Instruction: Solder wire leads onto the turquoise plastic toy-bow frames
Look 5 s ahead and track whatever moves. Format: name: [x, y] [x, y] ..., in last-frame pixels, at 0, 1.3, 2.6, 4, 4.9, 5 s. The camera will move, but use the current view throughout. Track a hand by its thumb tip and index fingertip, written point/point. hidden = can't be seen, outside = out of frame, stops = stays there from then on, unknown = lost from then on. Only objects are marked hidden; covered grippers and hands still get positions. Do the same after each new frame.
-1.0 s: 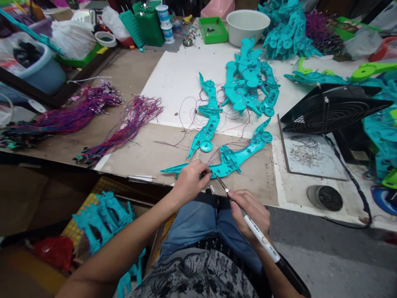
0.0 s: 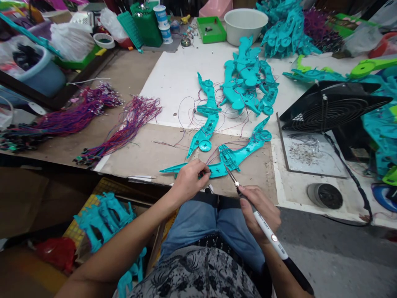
white soldering iron: [259, 220] [226, 181] [218, 174] [246, 196] [241, 211] [239, 212]
left hand: [207, 173]/[208, 176] [200, 168]/[206, 165] [197, 170]/[197, 173] [199, 172]/[199, 177] stops
right hand: [242, 200]/[239, 189] [211, 167]/[211, 160] [208, 167]/[198, 162] [225, 179]/[221, 172] [222, 195]/[213, 193] [222, 195]/[213, 193]

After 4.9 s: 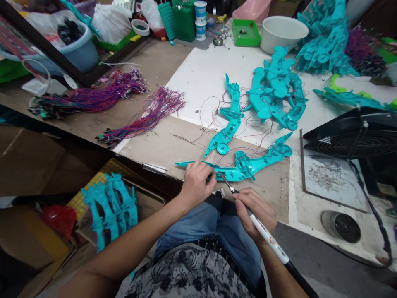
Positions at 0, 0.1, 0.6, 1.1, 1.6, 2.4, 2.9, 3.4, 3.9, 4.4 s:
white soldering iron: [257, 223] [255, 223] [256, 224] [252, 225] [255, 227] [338, 263] [316, 242] [245, 212] [318, 237] [310, 258]
round black flux tin: [342, 226] [342, 226] [342, 226] [342, 226] [342, 226] [342, 226] [306, 211] [236, 193] [306, 211] [333, 226]
left hand: [214, 174]/[213, 179] [214, 174]/[213, 179] [214, 174]/[213, 179] [214, 173]/[212, 179] [213, 174]/[213, 178] [213, 173]/[211, 175] [218, 178]/[217, 182] [222, 183]/[221, 188] [214, 172]/[214, 176] [214, 173]/[213, 178]
right hand: [236, 202]/[230, 198] [236, 202]/[230, 197] [237, 203]/[231, 198] [234, 202]/[228, 198] [237, 204]/[233, 200] [324, 232]/[327, 220] [287, 213]/[329, 212] [233, 200]/[242, 189] [287, 211]/[328, 208] [276, 227]/[275, 221]

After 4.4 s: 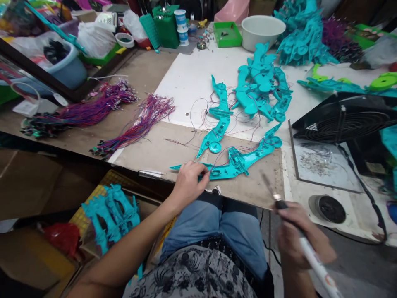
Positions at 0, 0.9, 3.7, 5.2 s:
white soldering iron: [303, 242] [247, 219] [280, 171] [291, 91]
turquoise toy-bow frame: [237, 164] [236, 164] [89, 218] hidden
turquoise toy-bow frame: [222, 114] [222, 114] [222, 114] [218, 126]
left hand: [208, 172]/[208, 177] [208, 172]/[207, 177] [112, 196]/[116, 194] [185, 151]/[187, 144]
right hand: [270, 216]/[268, 210] [230, 198]/[224, 190] [264, 147]/[262, 146] [266, 74]/[287, 59]

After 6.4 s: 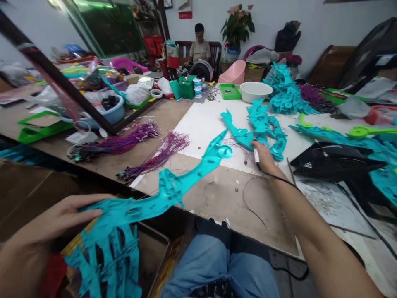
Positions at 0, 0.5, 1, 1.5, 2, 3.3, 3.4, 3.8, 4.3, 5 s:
white soldering iron: [256, 154] [278, 238] [274, 245] [275, 237] [272, 206] [243, 176] [251, 181] [282, 198] [283, 207] [275, 226]
turquoise toy-bow frame: [169, 192] [238, 225] [248, 225] [250, 216] stops
turquoise toy-bow frame: [243, 136] [235, 146] stops
thin red-and-blue wire lead: hidden [204, 178] [204, 178] [224, 181] [238, 180] [221, 149] [218, 151] [216, 161] [207, 177] [188, 186]
left hand: [113, 204]/[126, 195] [182, 213]/[192, 206] [201, 209]/[204, 206] [224, 181]/[224, 182] [228, 173]/[227, 174] [221, 135]/[218, 140] [217, 134]/[215, 139] [206, 145]/[206, 145] [190, 152]/[190, 152] [167, 176]/[165, 173]
right hand: [254, 150]/[251, 147] [255, 236]/[257, 214] [259, 235]/[255, 227] [259, 228]/[259, 220] [249, 188]/[258, 182] [224, 174]/[234, 163] [230, 174]/[241, 164] [255, 187]/[268, 178] [252, 195]/[267, 185] [254, 207]/[257, 201]

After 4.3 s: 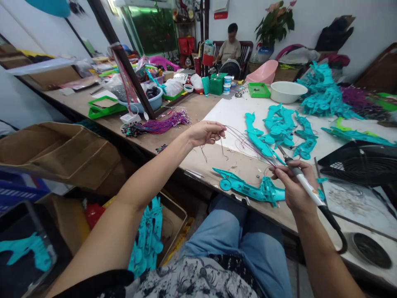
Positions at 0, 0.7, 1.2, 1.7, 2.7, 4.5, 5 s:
white soldering iron: [303, 181] [292, 202] [277, 203] [305, 231] [282, 227] [275, 204] [278, 196]
thin red-and-blue wire lead: [243, 142] [217, 160] [235, 151] [235, 151] [235, 151] [223, 106] hidden
left hand: [224, 130]/[225, 130] [197, 153]/[195, 151] [250, 189]/[253, 188] [248, 185]/[246, 188] [241, 178]/[241, 180] [228, 100]/[221, 106] unknown
right hand: [275, 171]/[291, 164] [274, 185]/[277, 181] [258, 198]/[263, 188] [279, 210]/[276, 199] [261, 207]/[258, 198] [264, 194]/[264, 183] unknown

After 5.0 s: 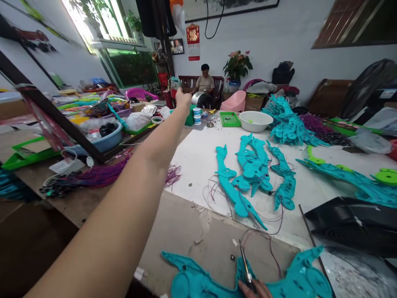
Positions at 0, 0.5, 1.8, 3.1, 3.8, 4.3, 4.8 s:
white soldering iron: outside [269, 294] outside outside outside outside outside
turquoise toy-bow frame: [248, 297] [248, 292] [229, 295] outside [237, 279] outside outside
thin red-and-blue wire lead: hidden hidden [123, 120] [250, 273] [257, 254] [260, 268] [241, 259]

